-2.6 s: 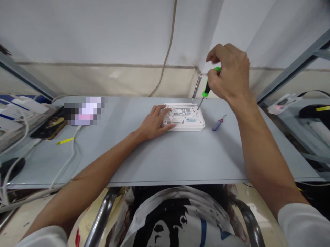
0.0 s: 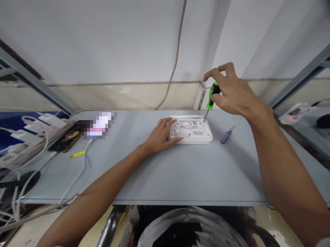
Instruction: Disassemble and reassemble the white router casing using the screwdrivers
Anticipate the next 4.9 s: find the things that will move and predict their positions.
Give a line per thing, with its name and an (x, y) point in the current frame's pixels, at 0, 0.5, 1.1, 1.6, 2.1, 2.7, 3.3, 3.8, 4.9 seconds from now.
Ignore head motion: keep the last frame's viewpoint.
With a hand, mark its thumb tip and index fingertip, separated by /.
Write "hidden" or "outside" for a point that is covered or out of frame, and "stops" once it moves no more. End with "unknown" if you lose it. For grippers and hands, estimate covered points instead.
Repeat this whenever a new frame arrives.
green and black screwdriver: (211, 102) (210, 103) (212, 100) (221, 96) (222, 96) (215, 99) (200, 102) (200, 103) (187, 111)
left hand: (182, 139)/(178, 120) (182, 139)/(179, 120) (181, 139)/(178, 121) (181, 139)/(179, 121) (181, 138)/(184, 127) (181, 138)/(184, 127) (182, 141)/(190, 128) (183, 141)/(191, 127) (167, 128)/(178, 120)
right hand: (212, 96)/(202, 80) (210, 93)/(201, 82) (210, 93)/(208, 76) (227, 84)/(215, 81) (226, 83)/(223, 86) (220, 87)/(216, 90) (213, 91)/(208, 92) (212, 93)/(207, 94) (196, 104)/(193, 105)

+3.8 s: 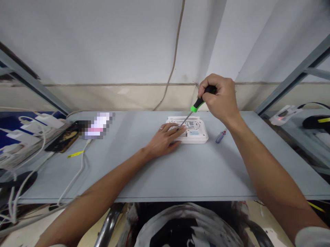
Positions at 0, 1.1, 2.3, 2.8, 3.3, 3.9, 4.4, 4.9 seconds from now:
green and black screwdriver: (196, 106) (184, 113) (171, 119) (171, 118) (171, 121) (173, 118) (173, 118) (170, 122)
left hand: (180, 142)/(188, 128) (165, 129)/(175, 121) (166, 130)/(172, 129) (166, 130)/(175, 124) (166, 130)/(174, 128) stops
right hand: (207, 97)/(202, 98) (192, 107)/(189, 108) (168, 111)/(161, 103) (170, 106)/(165, 102) (167, 113)/(165, 106) (165, 112)/(166, 104) (168, 112)/(164, 103) (170, 111)/(157, 103)

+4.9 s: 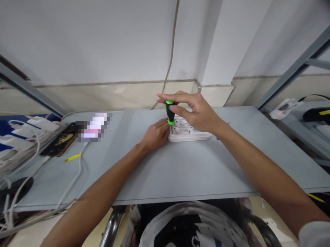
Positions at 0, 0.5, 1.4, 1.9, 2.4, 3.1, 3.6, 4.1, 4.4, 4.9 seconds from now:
green and black screwdriver: (171, 118) (175, 113) (173, 115) (176, 114) (173, 115) (172, 115) (176, 113) (169, 112) (169, 113) (176, 113)
left hand: (168, 128)/(175, 126) (168, 129)/(177, 126) (169, 129)/(174, 131) (168, 127)/(176, 127) (170, 130)/(177, 129) (178, 128)/(174, 127) (178, 128)/(174, 125) (181, 130)/(178, 121) (178, 129)/(175, 126) (178, 129)/(175, 124)
right hand: (170, 106)/(156, 99) (172, 101)/(161, 95) (172, 106)/(159, 95) (170, 106)/(164, 97) (170, 104)/(158, 99) (172, 101)/(158, 94) (179, 97)/(168, 96) (184, 92)/(170, 92) (184, 91)/(172, 91) (181, 96)/(170, 97)

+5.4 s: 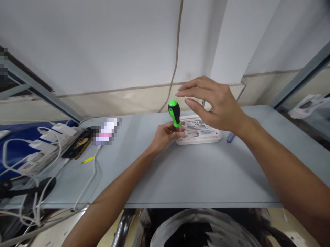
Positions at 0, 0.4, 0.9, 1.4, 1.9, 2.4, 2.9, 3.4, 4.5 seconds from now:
green and black screwdriver: (176, 119) (180, 116) (176, 115) (183, 117) (213, 90) (188, 113) (178, 118) (180, 119) (181, 115)
left hand: (185, 134)/(183, 128) (188, 132)/(182, 131) (188, 131)/(180, 132) (179, 123)/(178, 125) (183, 138)/(191, 135) (174, 130)/(181, 127) (176, 133)/(182, 134) (175, 133)/(180, 135) (176, 132)/(181, 132)
right hand: (188, 103)/(176, 100) (196, 101)/(177, 102) (184, 111)/(166, 104) (174, 115)/(163, 104) (209, 78)/(208, 56) (182, 107)/(178, 99) (176, 116)/(167, 102) (172, 118)/(167, 103) (180, 104)/(169, 98)

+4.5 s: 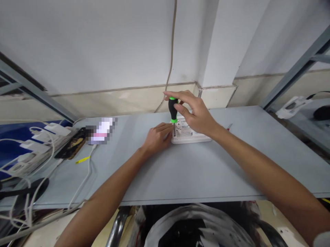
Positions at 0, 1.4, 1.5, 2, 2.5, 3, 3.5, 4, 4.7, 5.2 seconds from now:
white router: (190, 133) (191, 129) (191, 129) (191, 129) (190, 130) (190, 129) (186, 129) (189, 130) (189, 130) (182, 130)
green and black screwdriver: (174, 115) (188, 94) (187, 95) (188, 101) (214, 90) (210, 123) stops
small blue screwdriver: (228, 128) (228, 128) (228, 128) (228, 128) (228, 128) (228, 128) (223, 136) (223, 125) (224, 132) (211, 140)
left hand: (171, 132)/(175, 132) (177, 144)/(190, 132) (176, 142)/(189, 130) (174, 138)/(188, 128) (173, 136)/(184, 128) (178, 141)/(184, 130) (169, 130)/(173, 125) (169, 129)/(176, 126) (169, 130)/(176, 127) (161, 127)/(171, 122)
right hand: (172, 106)/(162, 99) (198, 80)/(196, 69) (196, 81)/(194, 71) (196, 81)/(195, 73) (215, 71)/(221, 60) (202, 119)/(207, 115) (222, 126)/(225, 118) (219, 121)/(214, 120) (218, 127)/(219, 129) (207, 135)/(207, 137)

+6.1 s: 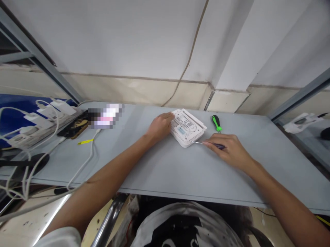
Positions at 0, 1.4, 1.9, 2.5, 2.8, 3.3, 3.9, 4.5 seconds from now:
small blue screwdriver: (213, 145) (222, 136) (212, 138) (217, 132) (208, 136) (215, 132) (221, 138) (197, 149)
left hand: (167, 122)/(176, 119) (167, 120)/(175, 116) (166, 121)/(174, 120) (166, 122)/(174, 117) (165, 122)/(174, 118) (165, 120)/(169, 122) (171, 122)/(174, 124) (173, 126)/(172, 130)
right hand: (205, 143)/(202, 148) (212, 133)/(213, 141) (207, 136)/(210, 144) (205, 134)/(208, 139) (202, 138)/(200, 137) (209, 134)/(206, 134) (208, 142)/(202, 139) (200, 151)/(195, 150)

